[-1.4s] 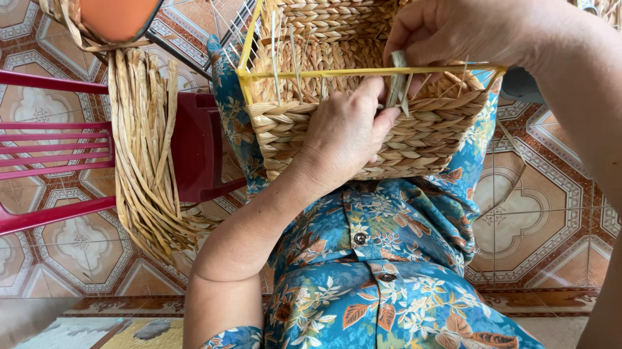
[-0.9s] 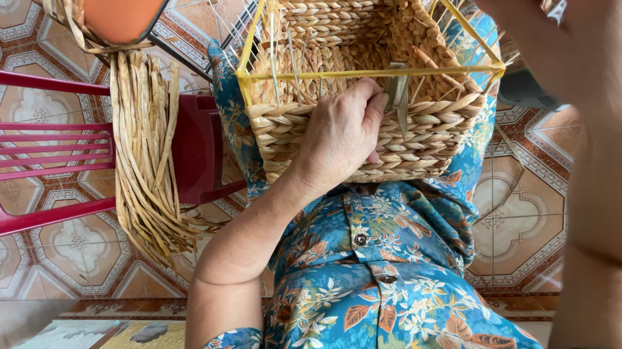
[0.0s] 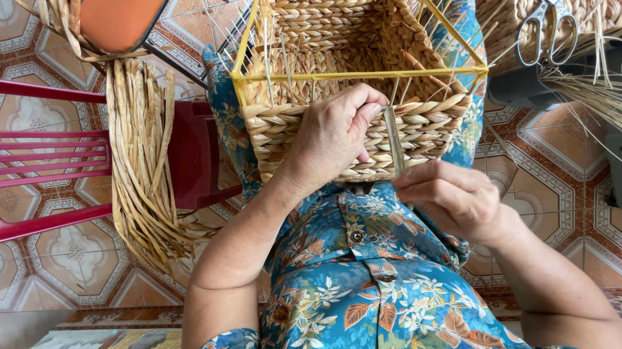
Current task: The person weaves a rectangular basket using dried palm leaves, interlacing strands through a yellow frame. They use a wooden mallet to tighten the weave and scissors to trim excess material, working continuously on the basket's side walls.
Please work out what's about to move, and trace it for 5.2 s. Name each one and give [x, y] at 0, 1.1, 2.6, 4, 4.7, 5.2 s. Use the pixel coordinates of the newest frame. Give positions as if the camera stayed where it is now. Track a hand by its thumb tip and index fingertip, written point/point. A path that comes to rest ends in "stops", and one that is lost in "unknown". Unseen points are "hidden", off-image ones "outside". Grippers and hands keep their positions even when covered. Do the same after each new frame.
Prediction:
woven basket with yellow frame: [355, 87] [350, 86] [342, 88] [347, 84] [363, 71] [384, 47]
greenish dried leaf strip: [393, 138] [391, 93] [347, 99] [404, 87] hidden hidden
left hand: [378, 106]/[382, 107] [386, 98]/[397, 88] [367, 135]/[375, 94] [370, 103]/[368, 100] [253, 86]/[253, 50] [276, 38]/[282, 15]
right hand: [411, 190]/[410, 191] [416, 115]/[418, 90] [360, 82]/[379, 78] [444, 98]/[450, 103] [463, 70]/[450, 43] [489, 34]/[462, 15]

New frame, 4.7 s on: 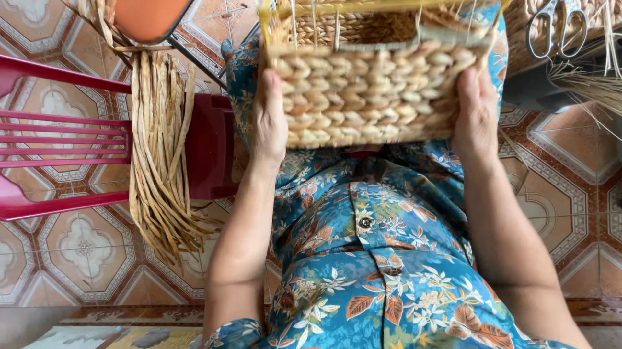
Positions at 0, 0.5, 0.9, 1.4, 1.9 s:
woven basket with yellow frame: [374, 66] [396, 44] [382, 69] [366, 52] [349, 40]
left hand: [268, 76]/[270, 44] [293, 32]/[299, 13] [268, 72]/[273, 43] [273, 91]/[267, 37] [292, 100]/[279, 57]
right hand: [471, 67]/[459, 42] [498, 32]/[472, 15] [467, 104]/[457, 81] [447, 123]/[444, 103] [406, 97]/[411, 61]

